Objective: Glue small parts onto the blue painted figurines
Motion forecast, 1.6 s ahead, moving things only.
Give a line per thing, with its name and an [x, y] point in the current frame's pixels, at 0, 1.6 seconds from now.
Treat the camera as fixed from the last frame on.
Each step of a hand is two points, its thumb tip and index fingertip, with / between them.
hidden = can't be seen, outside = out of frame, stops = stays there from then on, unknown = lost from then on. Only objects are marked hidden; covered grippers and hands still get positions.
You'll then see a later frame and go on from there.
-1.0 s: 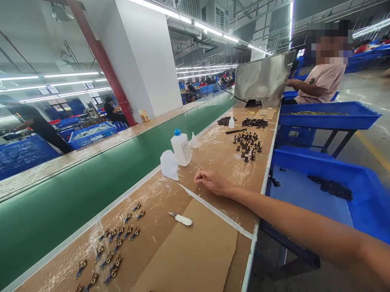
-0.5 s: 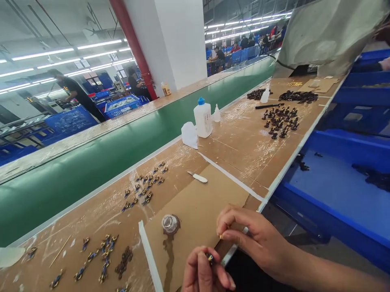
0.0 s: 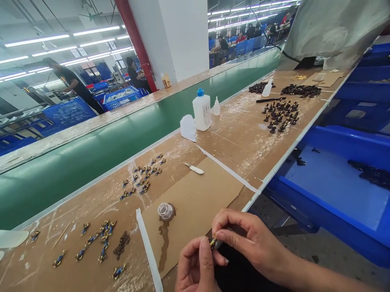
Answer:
left hand: [204, 237]/[203, 239] [210, 232]/[209, 236]

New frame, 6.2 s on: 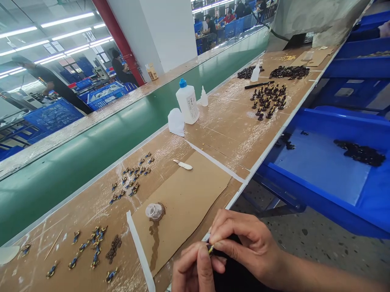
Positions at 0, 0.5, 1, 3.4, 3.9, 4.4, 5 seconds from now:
blue and gold figurine: [210, 249] [216, 254] [211, 242] hidden hidden [191, 230] [196, 230]
right hand: [219, 245]/[213, 248] [225, 249]/[219, 258] [220, 236]/[214, 240] [184, 134]/[186, 131] [179, 141]/[181, 143] [194, 218]/[196, 217] [197, 224]/[201, 223]

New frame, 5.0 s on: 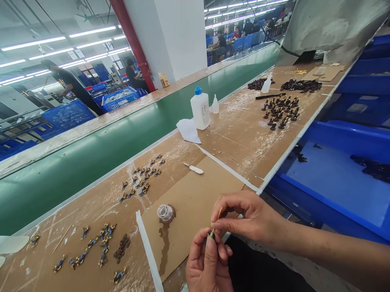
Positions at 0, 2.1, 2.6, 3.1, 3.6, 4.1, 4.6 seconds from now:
blue and gold figurine: [211, 234] hidden [220, 246] [213, 244] [216, 244] stops
wooden toothpick: [216, 220] [225, 219] [232, 224] [235, 212] [223, 220] [224, 224] [226, 245]
right hand: [215, 227]/[218, 227] [224, 227]/[226, 226] [229, 239]/[233, 234] [231, 216]/[232, 220] [227, 228]/[219, 231] [229, 231]/[222, 236] [233, 244]/[225, 249]

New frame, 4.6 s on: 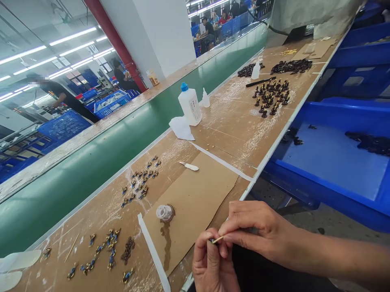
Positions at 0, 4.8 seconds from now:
wooden toothpick: [219, 238] [202, 222]
right hand: [225, 237]/[219, 243] [203, 210]/[204, 211]

